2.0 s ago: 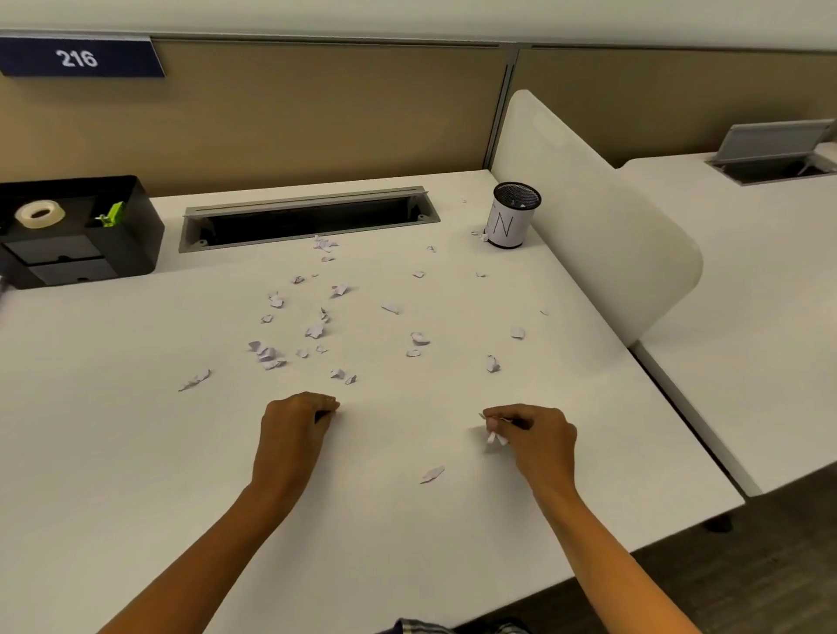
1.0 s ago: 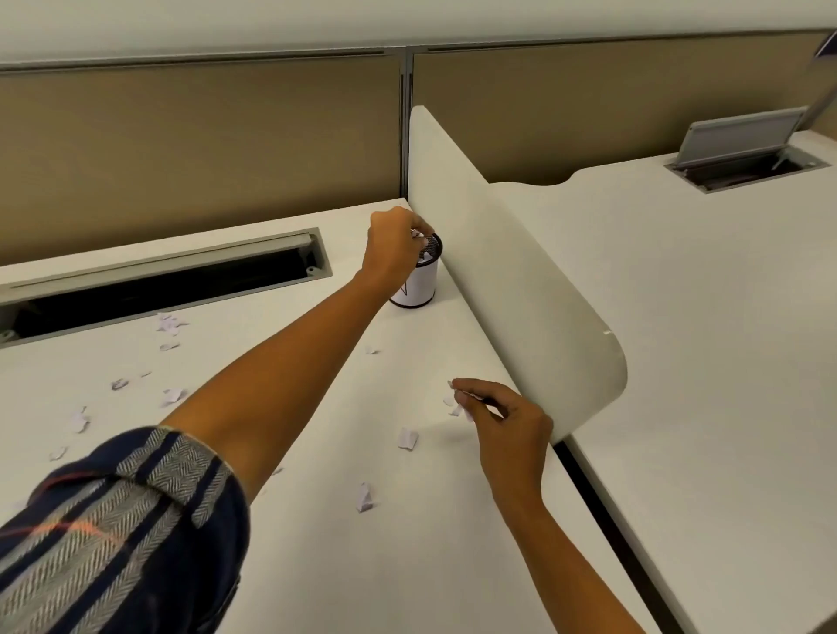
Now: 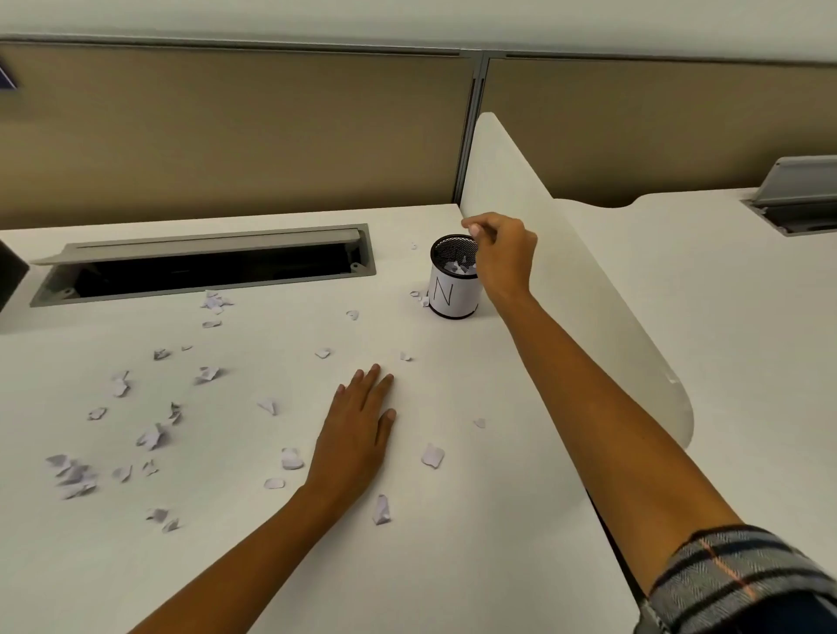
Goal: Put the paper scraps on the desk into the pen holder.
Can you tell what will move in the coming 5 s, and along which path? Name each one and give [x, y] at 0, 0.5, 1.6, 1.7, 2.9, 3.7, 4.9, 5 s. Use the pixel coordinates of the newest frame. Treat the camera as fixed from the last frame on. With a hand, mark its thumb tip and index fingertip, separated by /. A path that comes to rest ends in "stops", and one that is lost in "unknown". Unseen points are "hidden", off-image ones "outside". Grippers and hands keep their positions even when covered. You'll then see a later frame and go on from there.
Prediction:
bunch of crumpled paper scraps: [73, 476] [73, 476] [73, 476] [73, 476] [124, 511] [274, 418] [467, 268] hidden
bunch of torn paper scraps: [382, 510] [382, 510] hidden hidden outside [429, 567] [491, 368] [488, 335]
left hand: [389, 410]/[386, 373] [361, 434]/[362, 396] [14, 518]/outside [13, 523]/outside [122, 514]/[146, 522] [271, 426]/[277, 414] [431, 296]/[434, 280] [415, 347]/[414, 325]
right hand: [480, 224]/[471, 220] [481, 227]/[465, 243] [293, 487]/[307, 441] [241, 501]/[258, 448] outside [422, 565]/[426, 555] [492, 366]/[492, 354] [488, 325]/[487, 314]

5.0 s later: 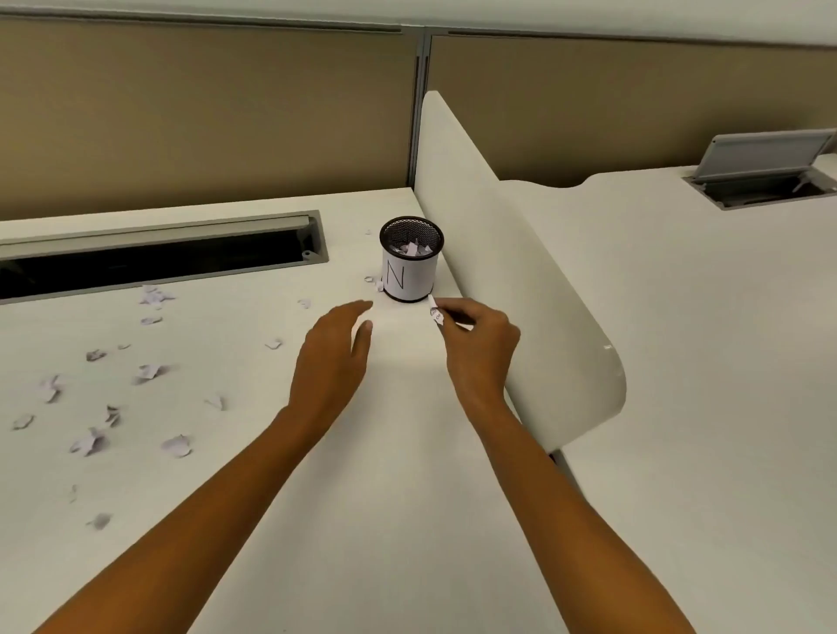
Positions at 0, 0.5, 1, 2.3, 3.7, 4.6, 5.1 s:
bunch of torn paper scraps: [438, 315] [411, 244] hidden hidden hidden hidden hidden
bunch of crumpled paper scraps: [88, 442] [88, 442] [88, 442] [88, 442] hidden [188, 352] [393, 240]
bunch of white paper scraps: [148, 373] [148, 373] [148, 373] [148, 373] [213, 540] [403, 450] [432, 409]
left hand: [365, 331]/[365, 309] [356, 399]/[353, 357] [308, 439]/[312, 394] [65, 468]/[17, 410] outside [220, 344]/[221, 340] [379, 236]/[391, 237]
right hand: [436, 305]/[436, 293] [429, 215]/[418, 213] [389, 300]/[383, 299] [124, 413]/[169, 361] [223, 550]/[200, 556] [384, 442]/[387, 440] [421, 404]/[421, 398]

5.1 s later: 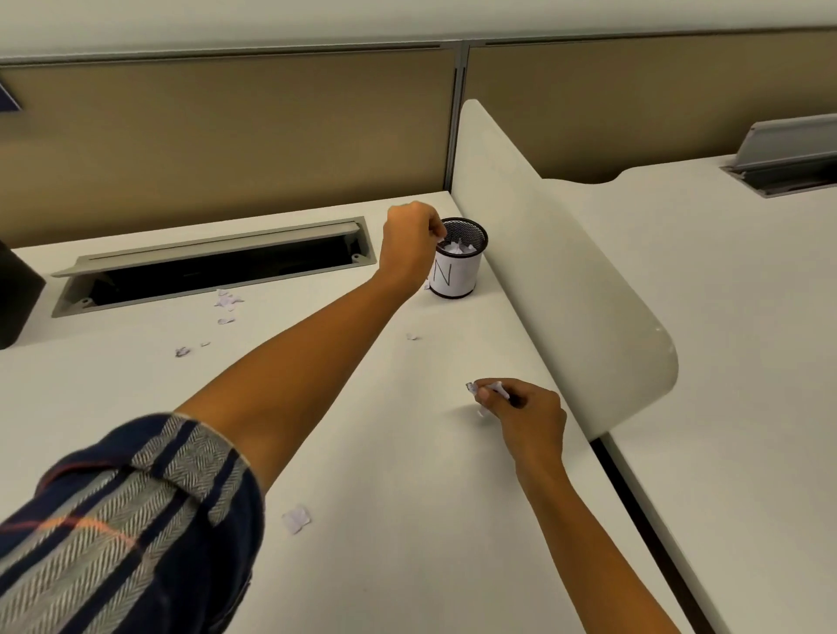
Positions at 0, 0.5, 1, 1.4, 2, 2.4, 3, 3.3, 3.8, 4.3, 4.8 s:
bunch of crumpled paper scraps: [441, 239] [457, 245] hidden hidden hidden hidden hidden hidden hidden hidden hidden
bunch of white paper scraps: [485, 393] [477, 388] [478, 264] [464, 218] [448, 247] hidden hidden hidden hidden hidden hidden
few white paper scraps: [297, 519] [297, 519] [297, 519] [297, 519] [297, 519] [297, 519] [184, 531] [198, 503] [219, 459] [236, 425] [323, 342]
left hand: [428, 237]/[438, 237] [417, 243]/[427, 231] [392, 375]/[378, 339] [391, 374]/[377, 338] [389, 377]/[378, 341] [216, 416]/[235, 397] [108, 477]/[99, 433] [110, 476]/[101, 434] [106, 476]/[97, 432] [109, 475]/[102, 432] [110, 476]/[107, 433]
right hand: [476, 388]/[475, 383] [472, 380]/[472, 375] [468, 264]/[469, 260] [472, 215]/[459, 207] [462, 232]/[444, 224] [372, 382]/[359, 368] [141, 533]/[181, 458] [186, 435]/[212, 388] [155, 368]/[160, 333] [249, 480]/[216, 431] [292, 456]/[276, 457]

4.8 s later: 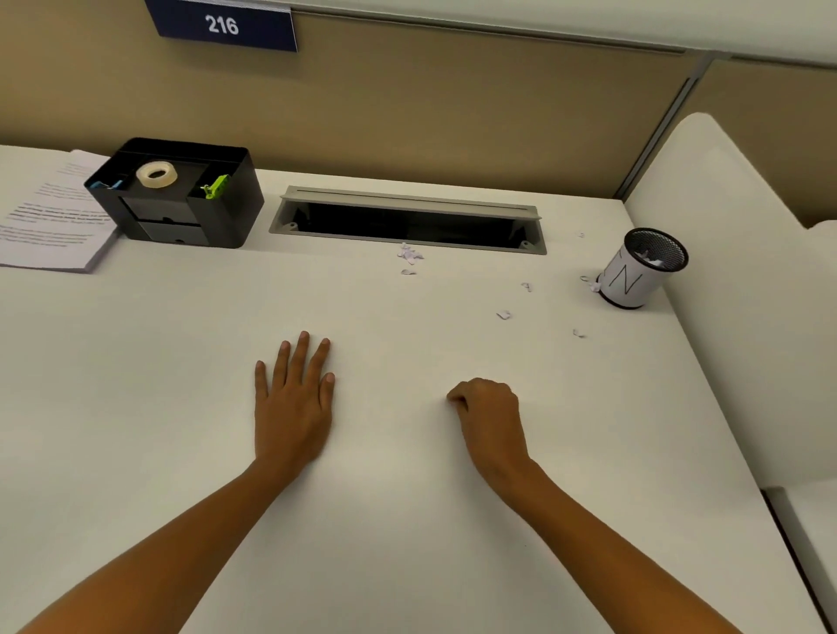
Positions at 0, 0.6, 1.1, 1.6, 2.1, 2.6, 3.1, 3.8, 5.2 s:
few white paper scraps: [507, 315] [653, 243] hidden hidden hidden hidden hidden hidden hidden
few tiny paper scraps: [590, 282] [590, 282] [590, 282] [591, 286] [592, 290] [593, 295] [603, 305] [621, 325] hidden
right hand: [467, 408]/[451, 405] [661, 236]/[657, 227] [652, 225]/[642, 224] [557, 258]/[571, 223] [555, 274]/[575, 247] [582, 322]/[576, 312] [570, 408]/[570, 375] [612, 330]/[611, 323] [648, 327]/[635, 311]

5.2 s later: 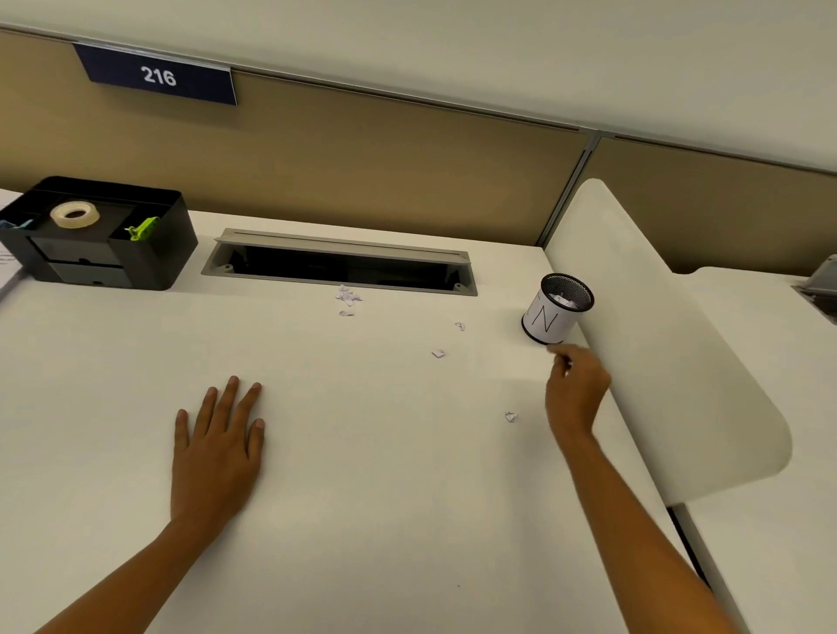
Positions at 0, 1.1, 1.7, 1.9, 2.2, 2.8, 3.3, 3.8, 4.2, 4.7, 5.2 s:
few small paper scraps: [438, 354] hidden hidden [469, 419] [530, 350] [563, 297] hidden hidden hidden hidden hidden
clump of small paper scraps: [348, 295] [348, 295] [348, 295] [348, 295] [348, 295] [348, 295] [348, 295] [334, 300] [362, 312] [453, 303] [558, 293]
right hand: [564, 361]/[552, 347] [454, 379]/[444, 338] [484, 472]/[467, 449] [480, 431]/[467, 429] [529, 356]/[521, 346] [579, 269]/[578, 268] [409, 315]/[405, 304] [348, 313]/[338, 306] [360, 315]/[360, 313] [497, 258]/[500, 255] [573, 279]/[573, 276]

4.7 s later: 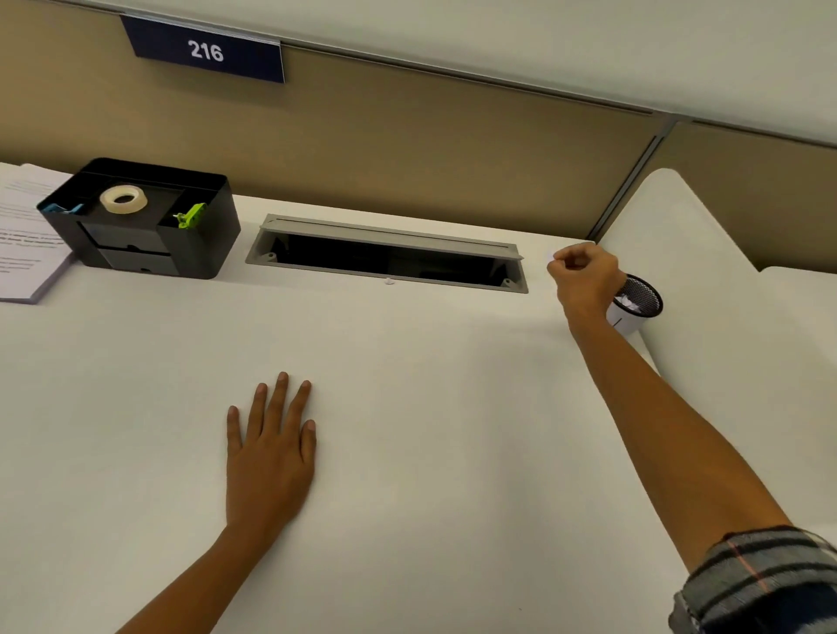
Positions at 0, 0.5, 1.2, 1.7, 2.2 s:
clump of small paper scraps: [508, 304] [625, 297] [620, 301] hidden hidden
tiny white paper scrap: [390, 281] [390, 281] [390, 281] [391, 300] [552, 264]
right hand: [562, 257]/[565, 254] [644, 283]/[643, 279] [405, 300]/[395, 274] [401, 295]/[398, 293] [567, 259]/[560, 259]

